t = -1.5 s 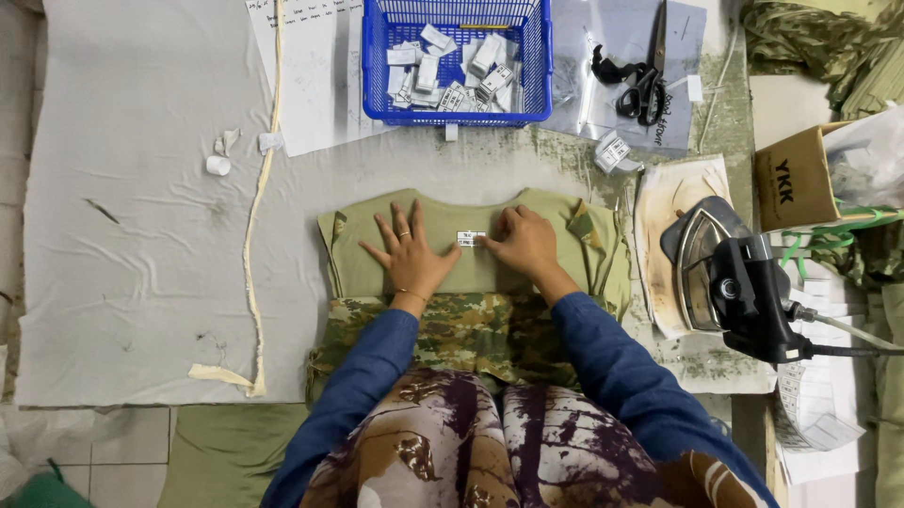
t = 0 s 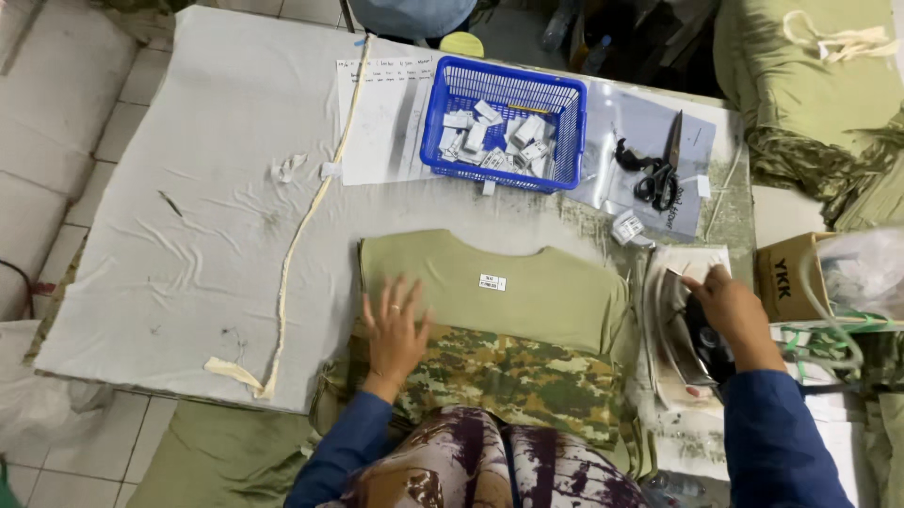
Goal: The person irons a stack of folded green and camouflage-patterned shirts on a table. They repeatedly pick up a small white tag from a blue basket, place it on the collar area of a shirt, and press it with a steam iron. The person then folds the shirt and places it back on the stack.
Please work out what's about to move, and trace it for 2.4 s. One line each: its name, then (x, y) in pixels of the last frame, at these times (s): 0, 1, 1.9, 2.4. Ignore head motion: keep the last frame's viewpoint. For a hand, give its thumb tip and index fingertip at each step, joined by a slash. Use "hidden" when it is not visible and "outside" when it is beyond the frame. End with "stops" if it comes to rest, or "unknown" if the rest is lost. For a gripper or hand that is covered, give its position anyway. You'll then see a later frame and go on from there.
black steam iron: (702, 332) (733, 346) stops
green and camouflage shirt: hidden (478, 365) (491, 299) (494, 308)
left hand: (431, 309)/(420, 280) (455, 361)/(458, 354) (420, 228)/(410, 225) (481, 297)/(475, 260)
right hand: (683, 281)/(710, 289) (487, 380)/(505, 373) (581, 252)/(596, 255) (632, 227)/(643, 216)

